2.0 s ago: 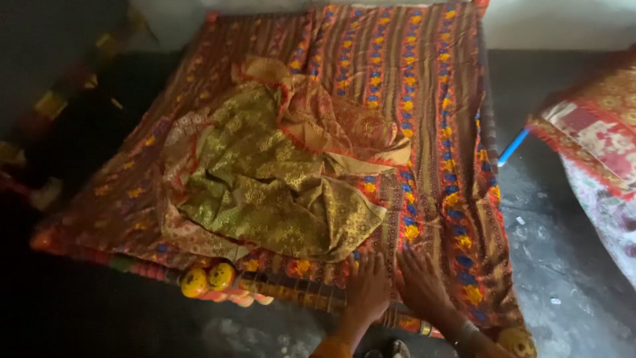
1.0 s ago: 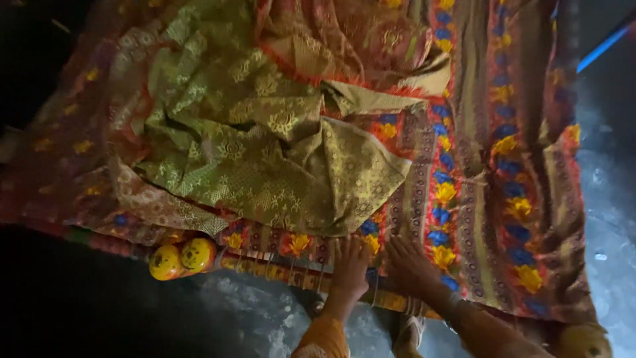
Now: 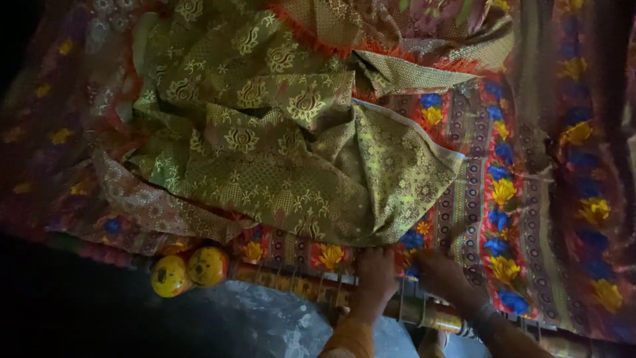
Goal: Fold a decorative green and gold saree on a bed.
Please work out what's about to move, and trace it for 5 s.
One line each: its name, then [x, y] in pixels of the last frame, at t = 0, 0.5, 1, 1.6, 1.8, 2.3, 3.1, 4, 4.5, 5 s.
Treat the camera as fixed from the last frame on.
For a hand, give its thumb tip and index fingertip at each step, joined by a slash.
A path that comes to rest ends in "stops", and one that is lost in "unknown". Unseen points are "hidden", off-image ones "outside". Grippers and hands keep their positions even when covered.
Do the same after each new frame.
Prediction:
green and gold saree with red fringe: [283, 114] [283, 114] [283, 114] [283, 114] [283, 114] [283, 114] [283, 114] [240, 24] [278, 44] [286, 37]
left hand: [394, 278]/[389, 249] [380, 286]/[385, 260] [319, 254]/[319, 250] [322, 254]/[323, 255] [324, 253]/[325, 254] [340, 258]/[336, 256] [311, 265]/[313, 249] [353, 101]/[343, 69] [367, 99]/[365, 99] [373, 97]/[372, 93]
right hand: [423, 272]/[417, 263] [400, 276]/[391, 258] [364, 263]/[359, 248] [358, 258]/[357, 249] [367, 259]/[362, 249] [372, 261]/[372, 253] [362, 218]/[368, 217] [346, 178]/[361, 160] [345, 167]/[367, 162] [350, 165]/[369, 159]

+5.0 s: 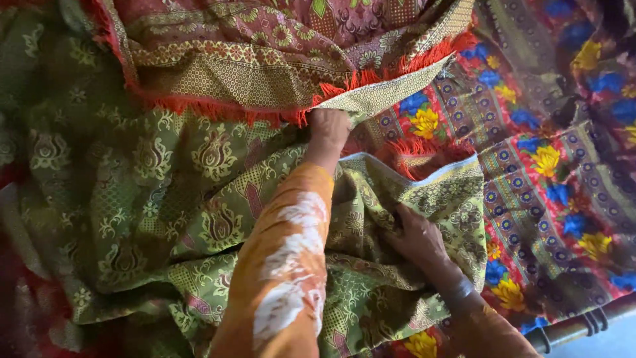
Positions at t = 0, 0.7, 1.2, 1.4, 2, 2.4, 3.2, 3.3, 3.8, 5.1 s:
green and gold saree with red fringe: [243, 179] [256, 167] [224, 166] [229, 166] [234, 166] [238, 176] [262, 173] [269, 177] [279, 178] [304, 146]
left hand: [342, 122]/[339, 118] [333, 58]/[319, 79] [400, 177]/[376, 202] [395, 151]/[386, 169] [415, 136]/[400, 104] [402, 209]/[397, 195] [409, 268]/[405, 239] [434, 296]/[436, 279] [444, 298]/[440, 293] [496, 111]/[515, 67]
right hand: [383, 233]/[396, 210] [426, 213]/[443, 189] [423, 211]/[425, 192] [507, 218]/[498, 208] [570, 166]/[574, 167] [465, 216]/[474, 199] unknown

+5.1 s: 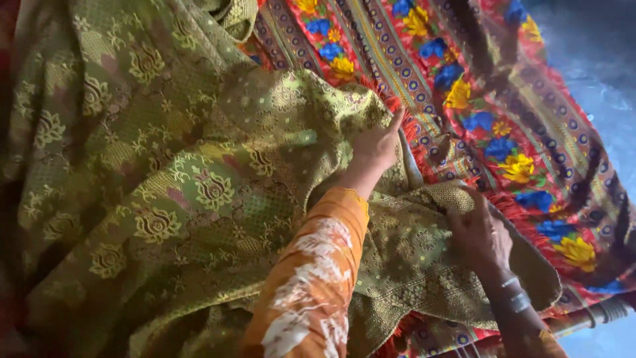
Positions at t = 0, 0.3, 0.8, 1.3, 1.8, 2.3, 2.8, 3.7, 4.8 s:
green and gold saree with red fringe: [219, 184] [227, 194] [280, 211] [338, 185] [356, 187] [354, 201] [330, 171] [256, 170] [292, 138]
left hand: [385, 150]/[397, 109] [390, 157]/[398, 115] [434, 83]/[430, 58] [526, 43]/[524, 7] [550, 301]/[534, 267] [596, 312]/[601, 306] [426, 76]/[437, 29] [361, 72]/[334, 66] outside
right hand: [451, 216]/[471, 191] [462, 223]/[483, 197] [556, 222]/[568, 222] outside outside outside [533, 142]/[538, 127] [512, 175]/[538, 151] [522, 140]/[528, 123]

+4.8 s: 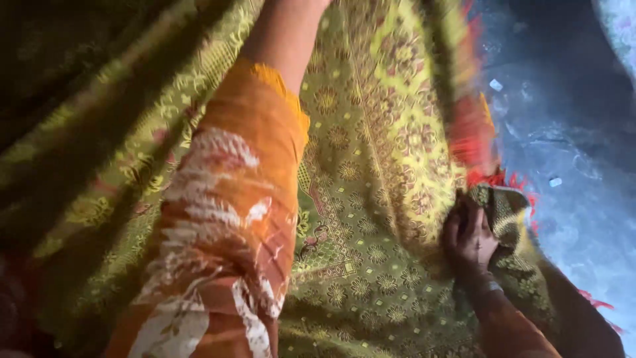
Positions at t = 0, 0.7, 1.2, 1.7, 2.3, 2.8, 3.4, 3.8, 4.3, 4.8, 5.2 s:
green and gold saree with red fringe: [219, 179] [284, 160] [310, 160] [307, 166] [264, 195] [265, 237] [280, 257] [286, 293] [283, 286] [280, 276] [274, 295]
left hand: outside [456, 91]/[465, 49] [506, 76]/[530, 46] [500, 300]/[500, 257] outside/[494, 357] outside outside outside outside outside outside
right hand: [455, 214]/[464, 198] [471, 212]/[516, 193] [520, 216]/[522, 215] [525, 268]/[536, 251] [545, 321]/[550, 302] [551, 333]/[567, 317] outside outside outside [578, 357]/outside outside

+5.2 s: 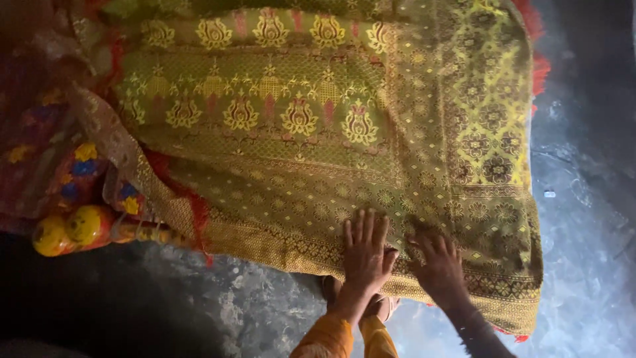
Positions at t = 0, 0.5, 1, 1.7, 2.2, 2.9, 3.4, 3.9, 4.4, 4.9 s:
green and gold saree with red fringe: [303, 129] [304, 135] [280, 146] [271, 152] [241, 144] [197, 134] [179, 117] [145, 122] [114, 133] [115, 134]
left hand: [399, 248]/[388, 218] [394, 250]/[386, 217] [279, 268]/[275, 242] [225, 275]/[225, 270] [196, 228]/[199, 217] [156, 190]/[155, 166] [118, 221]/[124, 196] [86, 242]/[98, 229] [68, 214]/[78, 200] [62, 245]/[68, 226]
right hand: [414, 259]/[412, 238] [394, 257]/[404, 231] [298, 275]/[292, 259] [252, 291]/[252, 277] [200, 248]/[199, 223] [151, 203]/[159, 181] [142, 223]/[149, 217] [117, 262]/[125, 248] [64, 243]/[67, 233] [56, 250]/[67, 243]

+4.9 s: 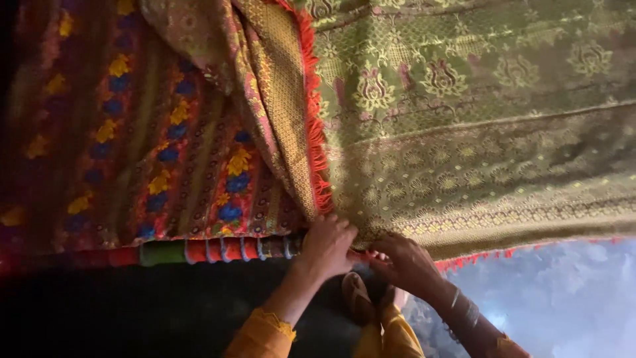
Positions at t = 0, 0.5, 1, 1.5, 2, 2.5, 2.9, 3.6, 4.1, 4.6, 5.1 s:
green and gold saree with red fringe: [422, 109] [423, 98] [385, 102] [345, 111] [338, 119] [326, 131] [315, 133] [270, 131] [253, 130] [222, 132] [241, 136]
left hand: [352, 260]/[347, 237] [335, 250]/[339, 242] [288, 234]/[295, 226] [271, 235]/[269, 237] [238, 235]/[253, 213] [232, 254]/[236, 246] [217, 251]/[234, 244] [198, 129]/[207, 117] [131, 143]/[142, 134] [72, 223]/[66, 210] [153, 233]/[158, 222]
right hand: [369, 264]/[371, 255] [343, 263]/[347, 247] [329, 274]/[323, 249] [296, 252]/[298, 243] [287, 268]/[277, 246] [237, 229]/[233, 203] [215, 181]/[235, 158] [154, 220]/[154, 203] [122, 193]/[141, 163] [109, 233]/[115, 215] [199, 243]/[199, 232]

